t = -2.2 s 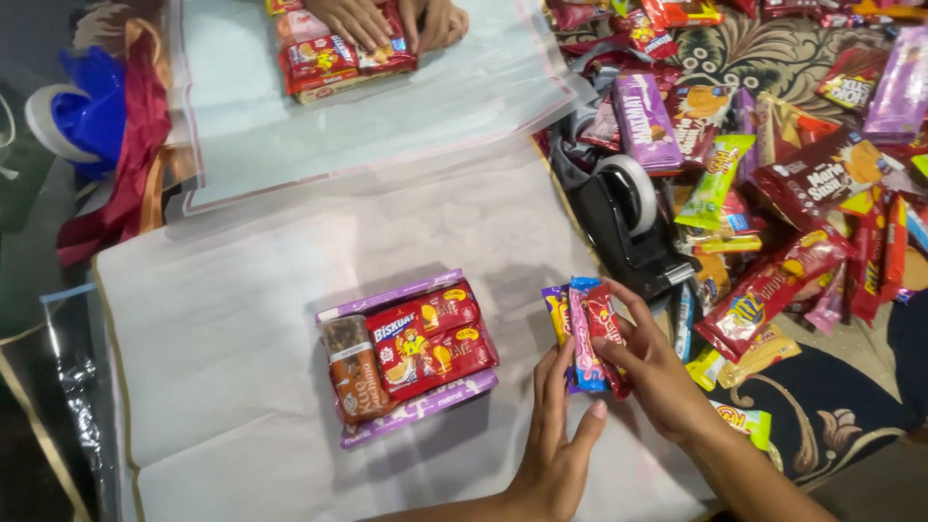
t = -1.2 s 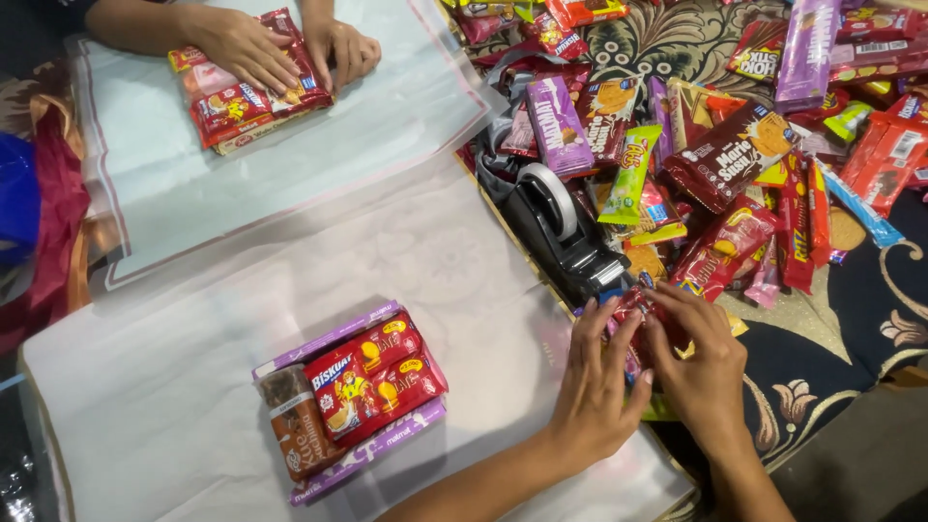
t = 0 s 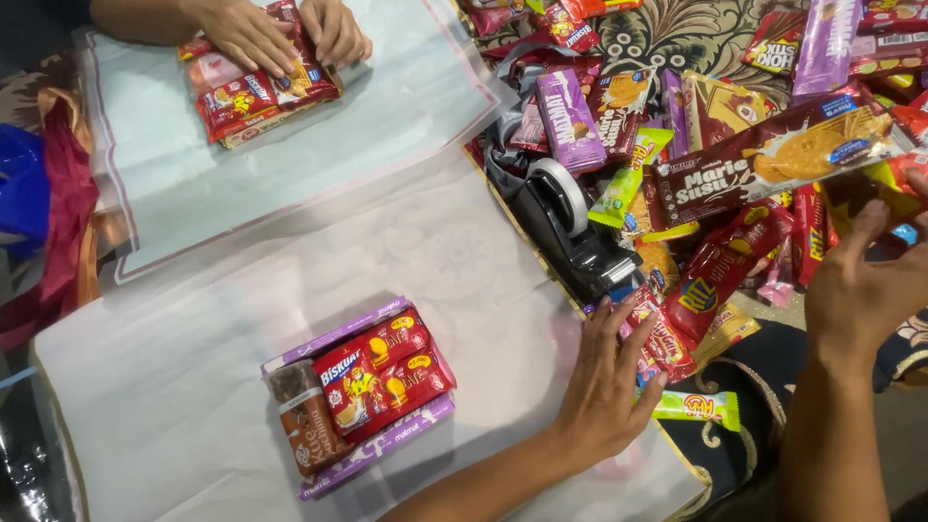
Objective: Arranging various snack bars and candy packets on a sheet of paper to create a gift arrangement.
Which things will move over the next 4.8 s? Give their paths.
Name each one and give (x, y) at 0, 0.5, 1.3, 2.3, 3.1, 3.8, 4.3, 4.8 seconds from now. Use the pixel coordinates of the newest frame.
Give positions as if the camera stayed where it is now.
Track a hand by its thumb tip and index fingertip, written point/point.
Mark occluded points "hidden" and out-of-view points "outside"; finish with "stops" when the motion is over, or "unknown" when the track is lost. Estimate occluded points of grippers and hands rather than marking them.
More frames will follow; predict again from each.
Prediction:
orange and yellow Snaps packet: hidden hidden (529, 302) (406, 354) (401, 364) (399, 356) (394, 357) (402, 350)
brown Marie Susu biscuit pack: (761, 162) (734, 194) stops
left hand: (663, 374)/(655, 314) (667, 360)/(650, 294) (535, 352)/(492, 297) (361, 401)/(339, 354) (376, 404)/(361, 362) (408, 429)/(363, 361) (368, 442)/(296, 364) (373, 457)/(287, 402)
right hand: (880, 200)/(902, 174) (902, 248)/(912, 236) (549, 388)/(569, 274) (429, 411)/(387, 310) (418, 419)/(371, 328) (415, 414)/(375, 362) (419, 422)/(376, 345) (422, 425)/(388, 346)

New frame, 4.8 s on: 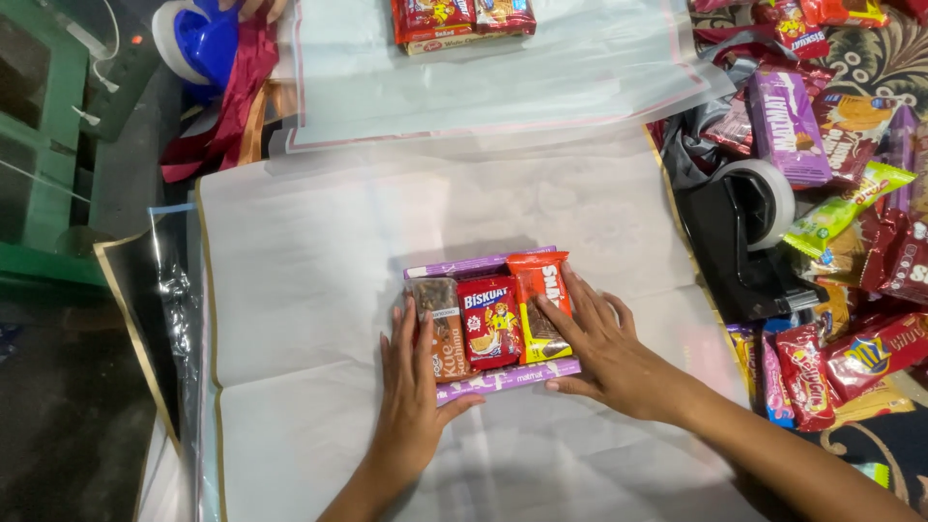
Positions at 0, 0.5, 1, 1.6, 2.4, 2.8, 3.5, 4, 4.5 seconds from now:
left hand: (485, 396)/(429, 317) (486, 395)/(427, 318) (491, 396)/(481, 348) (490, 393)/(481, 350) (468, 411)/(397, 323) (457, 404)/(433, 333) (428, 372)/(431, 333) (449, 415)/(448, 376) (492, 413)/(488, 369)
right hand: (545, 384)/(537, 298) (545, 388)/(532, 298) (535, 403)/(502, 350) (538, 401)/(507, 340) (546, 388)/(563, 288) (547, 386)/(557, 293) (550, 376)/(539, 320) (547, 401)/(534, 339) (539, 420)/(520, 356)

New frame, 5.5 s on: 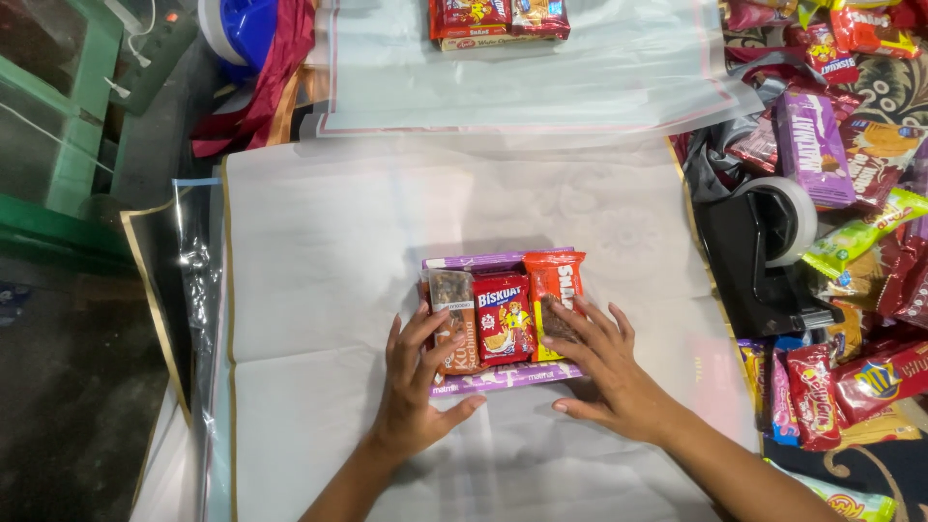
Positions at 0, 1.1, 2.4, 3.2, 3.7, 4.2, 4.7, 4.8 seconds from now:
orange and yellow Snaps packet: (557, 304) (558, 305) (558, 328) (558, 328) (558, 308) stops
left hand: (484, 398)/(457, 340) (479, 386)/(460, 332) (482, 391)/(460, 335) (484, 404)/(456, 332) (465, 366)/(461, 340) (497, 388)/(495, 342) (525, 402)/(523, 349) (568, 446)/(583, 397)
right hand: (552, 404)/(542, 344) (574, 353)/(570, 304) (463, 269)/(445, 270) (494, 281)/(470, 256) (567, 385)/(547, 307) (578, 384)/(565, 314) (602, 385)/(584, 318) (659, 407)/(642, 346)

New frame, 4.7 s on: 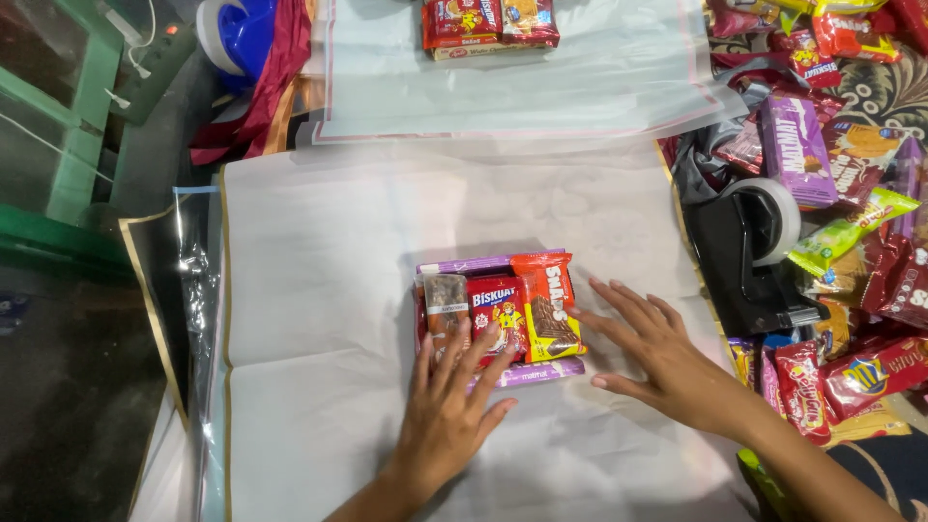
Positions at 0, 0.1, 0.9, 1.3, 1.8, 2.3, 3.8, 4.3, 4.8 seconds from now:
lime green snack bar: (758, 479) (758, 479) (787, 473) (881, 462) (869, 335) hidden (826, 376) stops
strip of clear tape: hidden hidden hidden hidden hidden hidden (851, 470) (692, 387) (532, 320)
left hand: (520, 401)/(517, 348) (563, 444)/(576, 395) (694, 452)/(715, 406) (696, 452)/(715, 406) (693, 450)/(713, 405) (738, 366)/(739, 321) (813, 349)/(805, 368) (587, 321)/(592, 307) (402, 333)/(400, 327)
right hand: (595, 383)/(577, 317) (652, 405)/(634, 345) (760, 488)/(778, 453) (870, 489)/(863, 436) (831, 349)/(853, 321) (792, 274)/(795, 300) outside (806, 458)/(802, 484) (622, 313)/(598, 280)

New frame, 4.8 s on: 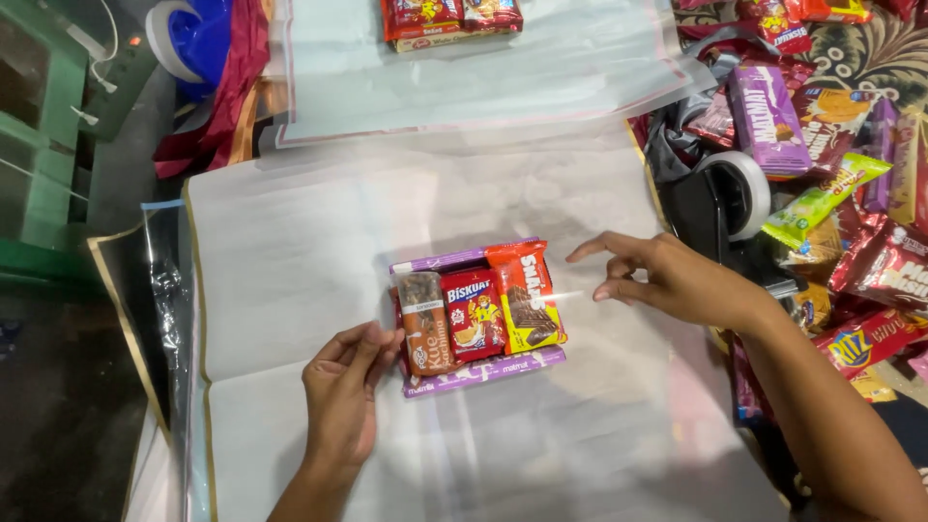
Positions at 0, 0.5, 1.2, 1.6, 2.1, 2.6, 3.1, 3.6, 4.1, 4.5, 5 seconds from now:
strip of clear tape: (508, 309) (483, 307) (485, 290) hidden hidden hidden hidden hidden hidden hidden (524, 336)
left hand: (377, 331)/(377, 325) (352, 327)/(353, 331) (497, 334)/(476, 295) (530, 327)/(518, 269) (546, 333)/(520, 275) (516, 317)/(522, 275) (521, 327)/(514, 251) (481, 329)/(482, 294) (479, 333)/(492, 282) (469, 327)/(483, 275) (446, 372)/(518, 323)
right hand: (596, 296)/(572, 264) (598, 283)/(598, 269) (544, 269)/(540, 252) (523, 273)/(511, 254) (526, 305)/(512, 281) (502, 371)/(497, 351) (508, 312)/(504, 293) (478, 324)/(471, 314) (420, 377)/(414, 354) (468, 383)/(463, 349) (565, 328)/(570, 310)

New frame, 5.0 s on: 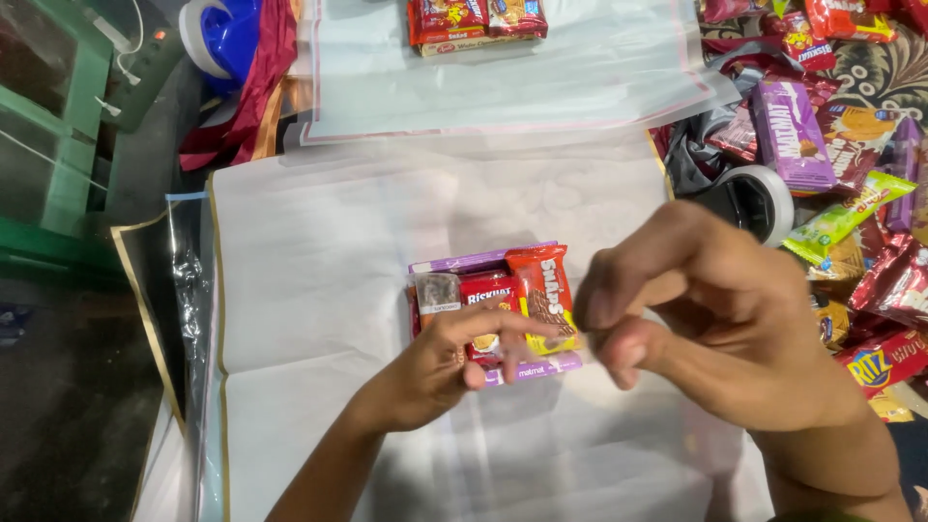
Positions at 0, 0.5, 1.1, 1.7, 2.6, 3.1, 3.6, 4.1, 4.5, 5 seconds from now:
strip of clear tape: (558, 341) (515, 339) (502, 317) stops
left hand: (477, 373)/(543, 328) (409, 338)/(425, 353) (410, 330)/(416, 333) (409, 332)/(407, 327) (414, 334)/(416, 328) (419, 335)/(413, 336) (418, 342)/(413, 329) (417, 342)/(411, 339) stops
right hand: (612, 334)/(614, 316) (613, 328)/(600, 307) (605, 298)/(595, 303) (600, 299)/(594, 297) (576, 309)/(572, 302) (563, 308)/(573, 310) stops

